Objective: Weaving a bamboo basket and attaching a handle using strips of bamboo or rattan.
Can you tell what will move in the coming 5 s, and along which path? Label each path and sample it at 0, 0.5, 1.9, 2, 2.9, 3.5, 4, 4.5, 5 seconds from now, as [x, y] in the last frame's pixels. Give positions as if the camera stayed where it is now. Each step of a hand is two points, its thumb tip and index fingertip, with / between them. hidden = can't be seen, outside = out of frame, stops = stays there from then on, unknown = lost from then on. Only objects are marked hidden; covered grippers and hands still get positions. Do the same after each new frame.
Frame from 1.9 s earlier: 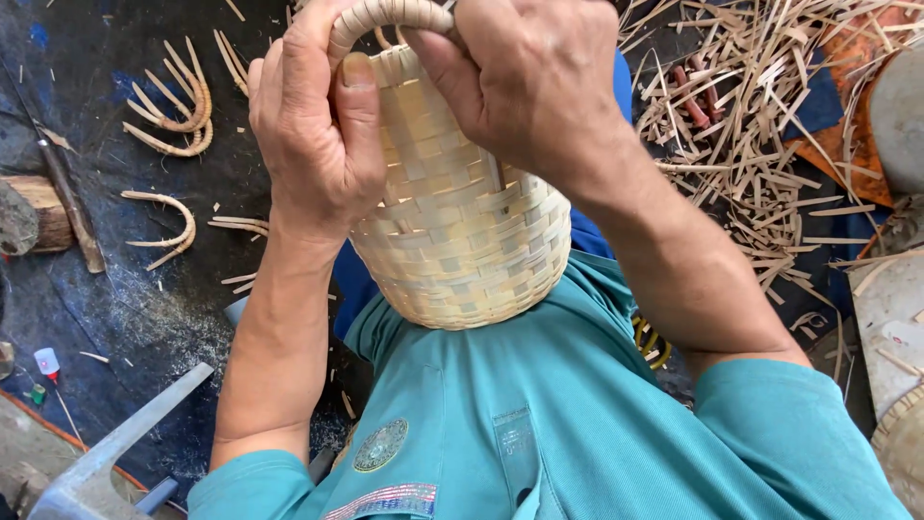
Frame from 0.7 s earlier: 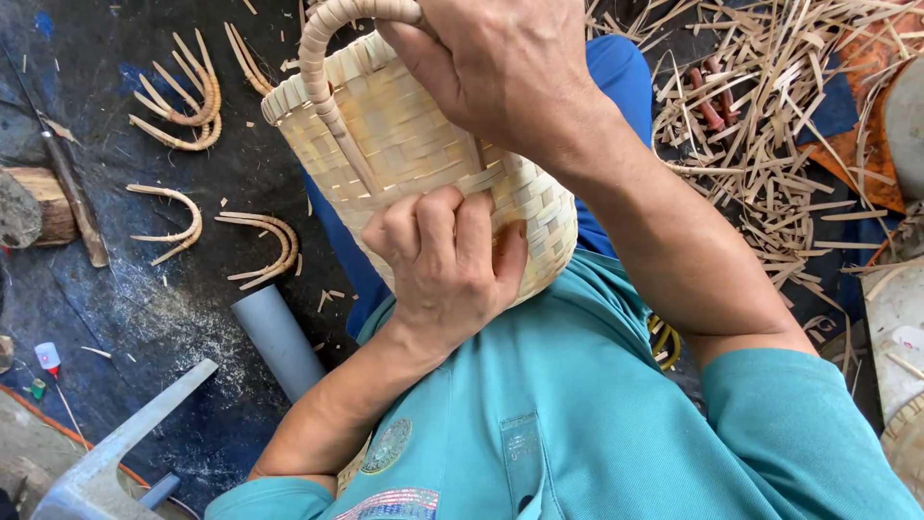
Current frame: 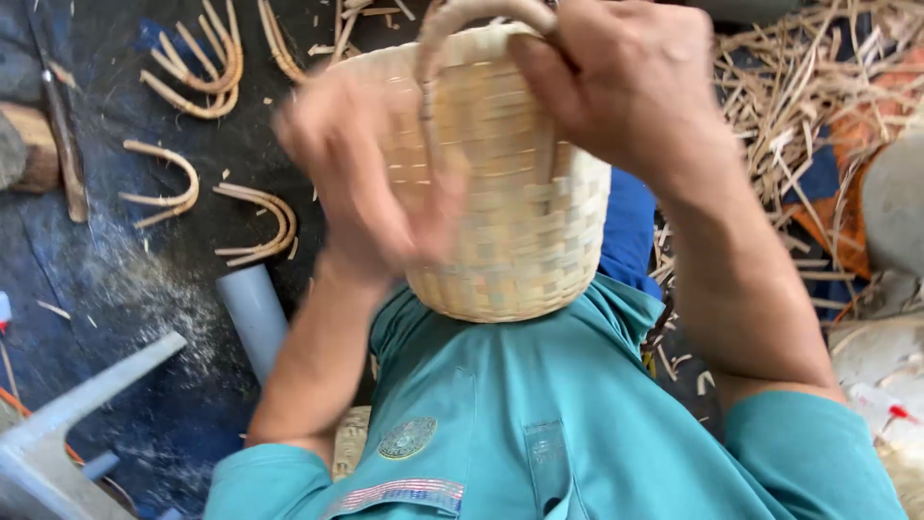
woven bamboo basket: [491, 181] [477, 180] [487, 156] [496, 150] [499, 167] [501, 170] [519, 153] [564, 139] [507, 137]
U-shaped rattan handle: [484, 10] [511, 60] [452, 13] [454, 10] outside outside outside [412, 233] [328, 22]
left hand: [476, 164]/[426, 102] [469, 119]/[451, 32] [518, 227]/[487, 189] [561, 246]/[540, 213] [489, 117]/[383, 16] [416, 32]/[413, 20] [423, 27]/outside [469, 275]/[439, 184] [376, 80]/[380, 30]
right hand: [529, 42]/[564, 45] [496, 62]/[494, 48] [493, 26]/[519, 23] [470, 30]/[499, 26] [480, 49]/[505, 39] [491, 31]/[498, 30] [499, 9]/outside [701, 112]/[696, 35] [667, 92]/[683, 42]

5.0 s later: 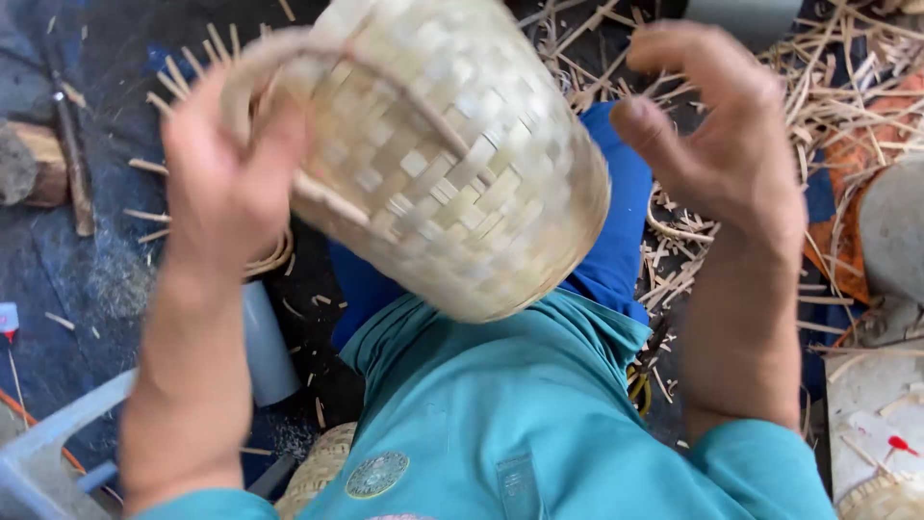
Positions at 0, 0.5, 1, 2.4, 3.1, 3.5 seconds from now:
woven bamboo basket: [455, 159] [504, 174] [504, 161] [493, 172] [483, 199] [484, 204]
U-shaped rattan handle: [267, 58] outside outside [446, 18] [504, 78] [500, 97]
left hand: [316, 111]/[324, 61] [503, 226]/[463, 163] [532, 254]/[515, 212] [522, 256]/[497, 228] [446, 90]/[426, 28] [452, 86]/[432, 20]
right hand: [617, 111]/[639, 58] [503, 42]/[529, 11] [525, 32]/[523, 19] [471, 45]/[521, 67] [492, 83]/[488, 65] [489, 109]/[488, 92]

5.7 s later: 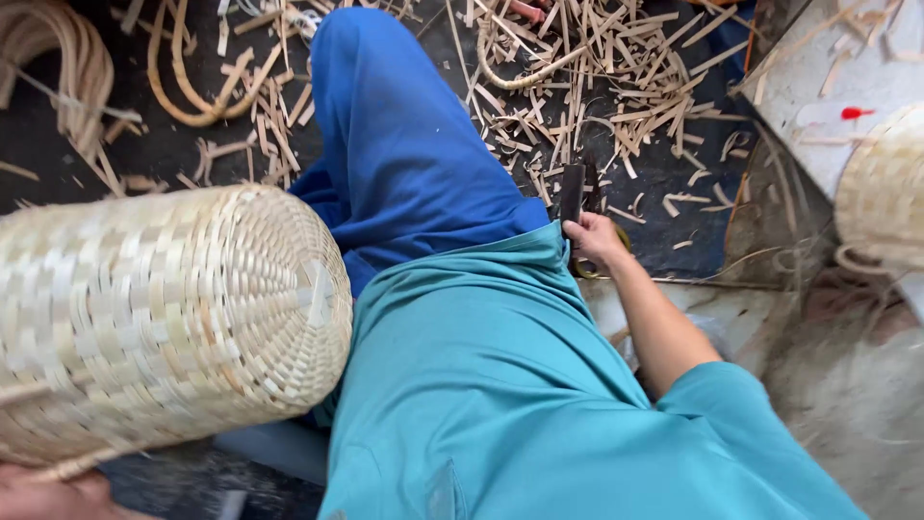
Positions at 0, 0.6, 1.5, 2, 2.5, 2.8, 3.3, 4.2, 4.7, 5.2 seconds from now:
woven bamboo basket: [159, 318] [230, 257] [360, 148] [283, 262] [250, 224] [201, 258] [214, 317] [174, 311] [154, 334] [177, 305]
U-shaped rattan handle: [51, 469] [134, 312] outside [231, 53] [128, 35] [7, 116] [76, 258] outside outside outside
long dark knife: outside outside outside outside outside outside [250, 2] hidden hidden outside
left hand: [87, 447]/[57, 411] [203, 196]/[180, 102] [108, 392]/[92, 408] unknown

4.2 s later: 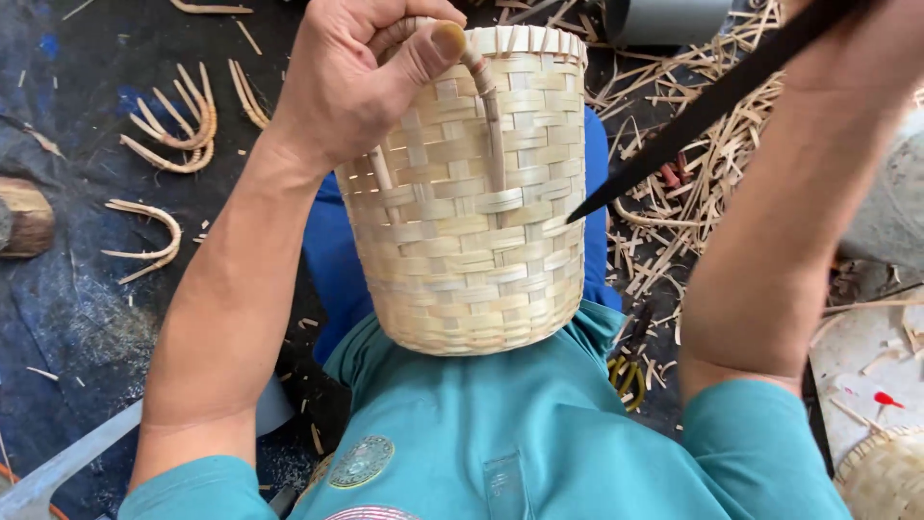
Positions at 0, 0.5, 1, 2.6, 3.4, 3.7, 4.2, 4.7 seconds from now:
woven bamboo basket: [469, 195] [471, 197] [489, 191] [490, 204] [462, 197] [444, 150] [563, 170] [525, 163]
U-shaped rattan handle: [419, 29] [424, 39] [450, 35] [443, 96] [399, 79] [318, 95] [399, 204] [381, 192]
long dark knife: hidden hidden [626, 113] hidden [724, 109] [728, 235] hidden hidden
left hand: [452, 49]/[456, 48] [457, 65]/[463, 58] [485, 64]/[484, 54] [482, 99]/[446, 113] [430, 97]/[433, 67] [338, 104]/[343, 77] [348, 167]/[404, 146] [348, 201]/[360, 135]

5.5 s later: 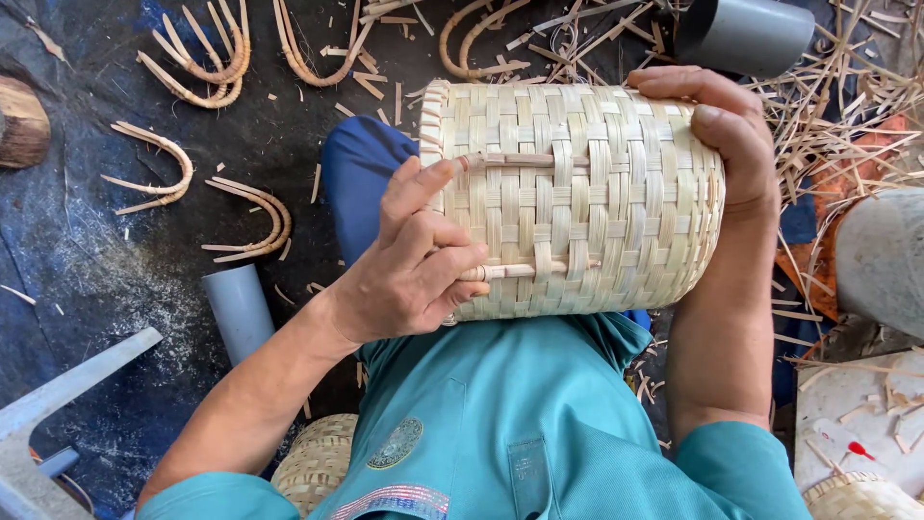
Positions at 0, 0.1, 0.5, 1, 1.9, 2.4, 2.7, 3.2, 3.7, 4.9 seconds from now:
woven bamboo basket: [570, 199] [572, 198] [563, 184] [548, 181] [536, 193] [537, 183] [546, 173] [415, 155] [275, 126] [275, 161]
U-shaped rattan handle: [433, 209] [432, 206] [423, 197] [412, 206] [412, 240] [401, 217] [398, 226] hidden hidden hidden
U-shaped rattan handle: [652, 242] [652, 242] [652, 242] [652, 242] [652, 242] [652, 242] [652, 242] [652, 242] [661, 215] [713, 228]
left hand: [495, 287]/[480, 254] [496, 287]/[481, 254] [494, 272]/[477, 245] [495, 271]/[478, 242] [421, 200]/[449, 157] [403, 175]/[436, 133] [401, 203]/[426, 146] [295, 133]/[310, 125] [124, 25]/[125, 46] [72, 105]/[79, 94]
right hand: [708, 125]/[651, 96] [698, 113]/[645, 90] [685, 84]/[632, 68] [670, 76]/[615, 71] [676, 139]/[627, 111] [679, 102]/[625, 92] [747, 79]/[663, 49] [558, 178]/[559, 116] [631, 213]/[641, 219] [739, 223]/[710, 229]

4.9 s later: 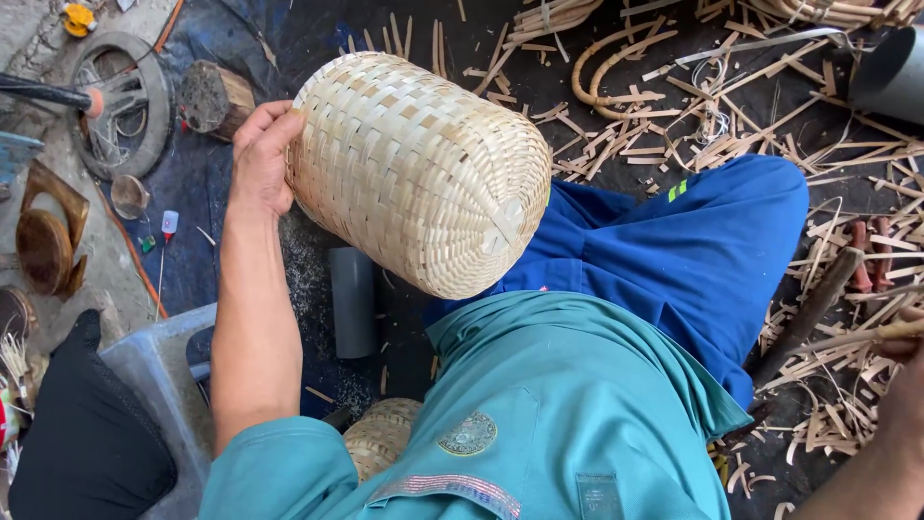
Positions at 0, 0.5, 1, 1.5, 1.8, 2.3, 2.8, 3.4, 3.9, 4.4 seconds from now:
woven bamboo basket: [416, 173] [423, 186] [531, 200] [686, 247] [666, 242] [659, 226] [660, 225] [653, 231] stops
U-shaped rattan handle: [892, 332] outside outside [892, 61] [818, 81] [798, 72] [801, 68] [798, 68] [818, 72] outside
left hand: [296, 115]/[301, 109] [310, 129]/[317, 116] [441, 107]/[446, 93] [699, 143]/[759, 68] [654, 216]/[708, 74] [650, 219]/[687, 63] [651, 216]/[683, 52] [626, 283]/[605, 96] [630, 283]/[623, 209] [678, 274]/[637, 192]

